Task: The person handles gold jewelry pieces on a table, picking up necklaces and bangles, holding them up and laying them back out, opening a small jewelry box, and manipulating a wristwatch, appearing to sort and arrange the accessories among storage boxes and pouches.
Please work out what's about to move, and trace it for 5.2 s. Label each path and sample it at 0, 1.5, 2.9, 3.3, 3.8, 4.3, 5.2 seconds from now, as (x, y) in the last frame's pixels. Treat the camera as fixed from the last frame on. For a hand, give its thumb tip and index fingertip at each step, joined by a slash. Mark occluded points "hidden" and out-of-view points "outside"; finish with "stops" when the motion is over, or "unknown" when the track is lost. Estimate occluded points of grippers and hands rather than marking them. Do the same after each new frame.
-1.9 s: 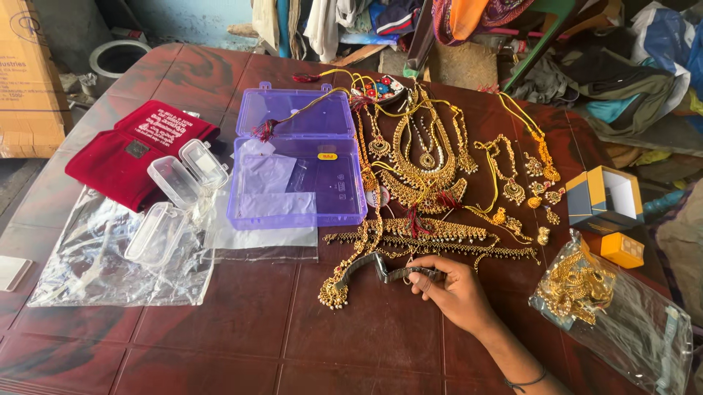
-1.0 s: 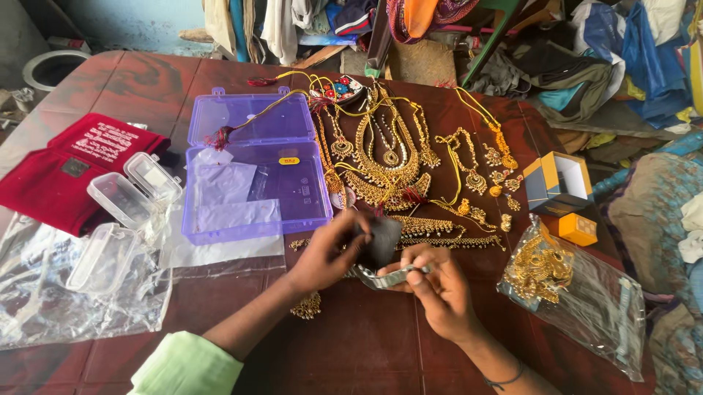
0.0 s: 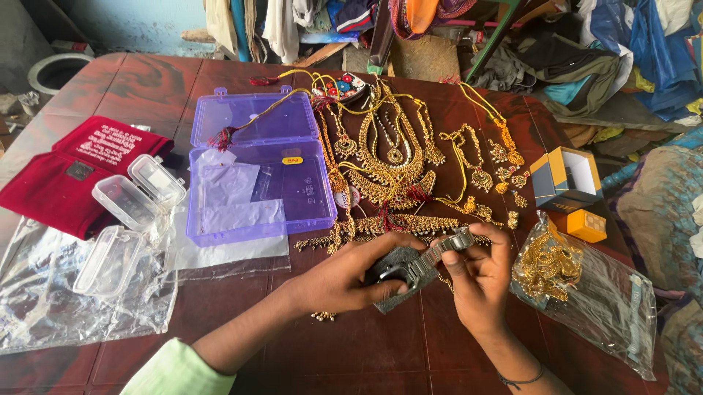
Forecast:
silver metal wristwatch: (415, 270) (408, 276) (425, 287) (420, 280) (409, 274) (388, 280) (373, 289)
dark gray foam watch cushion: (398, 279) (411, 276) (413, 283) (417, 258) (415, 253) (392, 262) (388, 259)
left hand: (403, 292)/(422, 247) (416, 283)/(409, 237) (399, 270)/(402, 259) (390, 284)/(402, 249) (382, 276)/(398, 269) (382, 272)/(379, 277) (357, 297)/(377, 281)
right hand: (451, 257)/(471, 229) (441, 262)/(446, 222) (414, 309)/(426, 258) (439, 262)/(412, 265) (443, 251)/(416, 253) (395, 275)/(407, 242) (394, 279)/(394, 261)

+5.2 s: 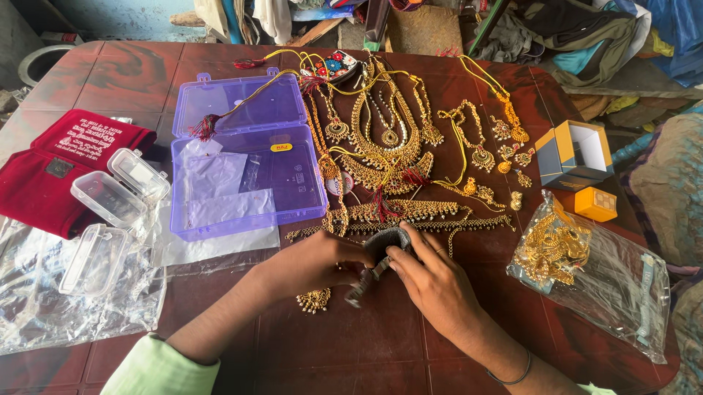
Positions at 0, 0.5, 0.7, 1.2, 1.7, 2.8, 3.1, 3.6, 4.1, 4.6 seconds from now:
silver metal wristwatch: (371, 276) (374, 283) (386, 266) (388, 270) (376, 282) (380, 277) (383, 267) (385, 259) (390, 258) (391, 263)
dark gray foam watch cushion: (386, 245) (390, 250) (389, 247) (383, 240) (393, 250) (398, 251) (404, 255) (391, 274) (397, 281) (395, 286)
left hand: (354, 285)/(375, 268) (359, 294)/(373, 274) (375, 286)/(374, 274) (374, 271)/(380, 260) (377, 282)/(390, 265) (379, 269)/(388, 240) (361, 271)/(387, 251) (382, 273)/(390, 254) (369, 276)/(398, 240) (366, 270)/(395, 230)
right hand: (393, 265)/(392, 247) (393, 267)/(392, 254) (396, 264)/(394, 256) (396, 278)/(394, 277) (375, 293)/(373, 286) (384, 290)/(388, 281) (394, 290)/(397, 282) (407, 275)/(403, 278) (432, 281)/(420, 278) (429, 284)/(421, 280)

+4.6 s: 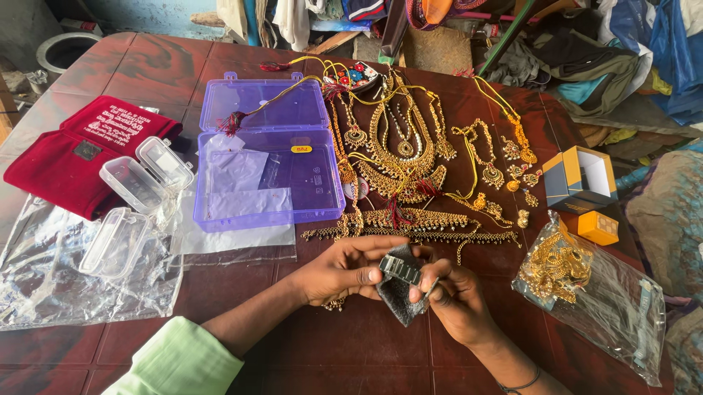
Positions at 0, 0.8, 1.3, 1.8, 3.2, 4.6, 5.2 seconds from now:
dark gray foam watch cushion: (403, 293) (399, 301) (404, 297) (401, 285) (397, 280) (404, 273) (407, 266)
left hand: (378, 274)/(406, 238) (379, 294)/(385, 281) (382, 312)/(406, 250) (391, 271)/(404, 257) (392, 288)/(403, 251) (396, 289)/(401, 250) (388, 284)/(403, 248)
right hand: (437, 294)/(427, 290) (422, 295)/(415, 297) (427, 289)/(419, 288) (399, 297)/(401, 286) (413, 291)/(408, 282) (409, 287)/(422, 271) (406, 284)/(413, 261)

